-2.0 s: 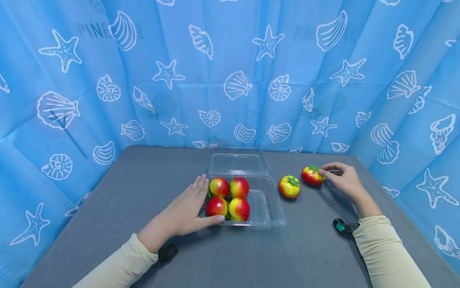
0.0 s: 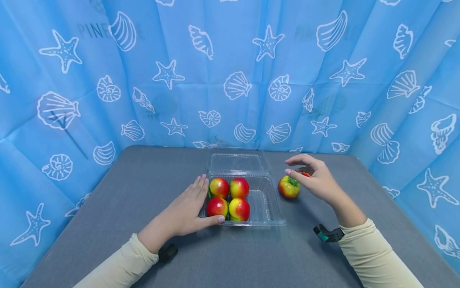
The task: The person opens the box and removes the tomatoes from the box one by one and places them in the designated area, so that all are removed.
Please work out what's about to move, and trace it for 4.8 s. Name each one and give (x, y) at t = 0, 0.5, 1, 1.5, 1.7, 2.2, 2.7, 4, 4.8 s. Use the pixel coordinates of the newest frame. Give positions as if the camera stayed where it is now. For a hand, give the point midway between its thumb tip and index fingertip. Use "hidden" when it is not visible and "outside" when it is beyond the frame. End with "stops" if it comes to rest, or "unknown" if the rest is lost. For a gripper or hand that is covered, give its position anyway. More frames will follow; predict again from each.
red and yellow tomato: (239, 210) (239, 210) (239, 210) (239, 210) (239, 210) (239, 210) (239, 210) (243, 208) (251, 201)
right hand: (291, 168) (283, 173) (271, 182) (260, 192) (256, 195) (250, 200) (247, 206) (250, 207) (260, 196)

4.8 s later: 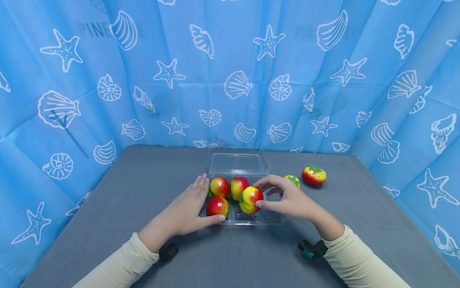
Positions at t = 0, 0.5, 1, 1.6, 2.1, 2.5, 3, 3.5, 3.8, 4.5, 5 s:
red and yellow tomato: (251, 200) (258, 192) (267, 183) (280, 174) (288, 168) (296, 165) (305, 159) (315, 156) (321, 156) (330, 157) (335, 161)
right hand: (260, 196) (269, 188) (278, 180) (291, 170) (301, 165) (309, 160) (319, 156) (329, 154) (336, 154) (344, 156) (347, 160)

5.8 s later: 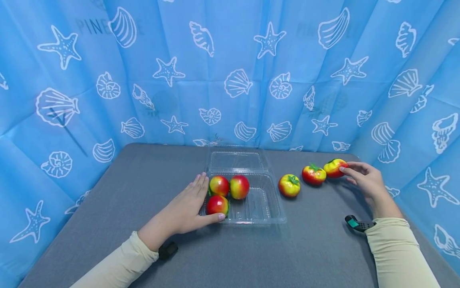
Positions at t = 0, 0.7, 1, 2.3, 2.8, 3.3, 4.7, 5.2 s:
red and yellow tomato: (336, 168) (336, 173) (336, 174) (334, 173) (337, 176) stops
right hand: (346, 165) (346, 169) (348, 169) (345, 171) (347, 170) (352, 169) (329, 151) (311, 153)

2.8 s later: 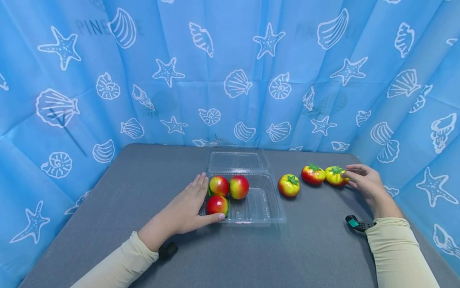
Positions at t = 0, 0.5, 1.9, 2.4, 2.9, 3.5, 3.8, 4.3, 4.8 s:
right hand: (347, 170) (351, 169) (328, 151) (310, 153) (273, 156) (241, 168) (238, 172) (237, 177) (239, 180)

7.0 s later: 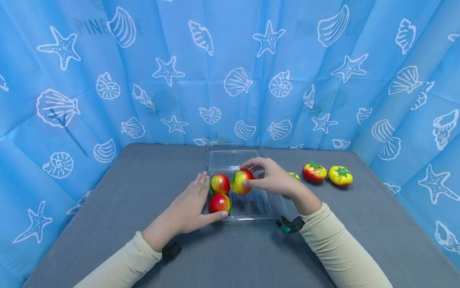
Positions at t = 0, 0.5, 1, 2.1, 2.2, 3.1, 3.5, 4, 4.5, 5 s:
red and yellow tomato: (243, 182) (246, 177) (262, 175) (289, 177) (291, 177) (299, 190) (299, 196) stops
right hand: (246, 177) (252, 173) (272, 171) (301, 174) (304, 174) (314, 187) (314, 193) stops

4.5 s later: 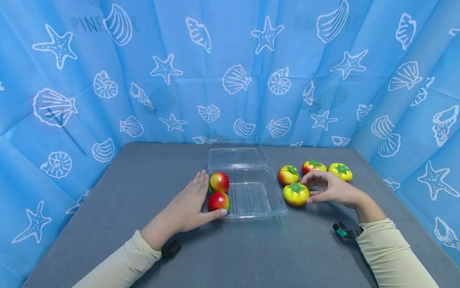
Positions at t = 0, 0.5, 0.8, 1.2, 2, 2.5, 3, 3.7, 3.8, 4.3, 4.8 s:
red and yellow tomato: (219, 203) (219, 203) (219, 203) (219, 203) (219, 203) (219, 203) (219, 203) (224, 203) (225, 203) (228, 203) (230, 202)
right hand: (310, 192) (311, 191) (311, 188) (305, 179) (261, 193) (239, 200) (234, 202) (235, 199) stops

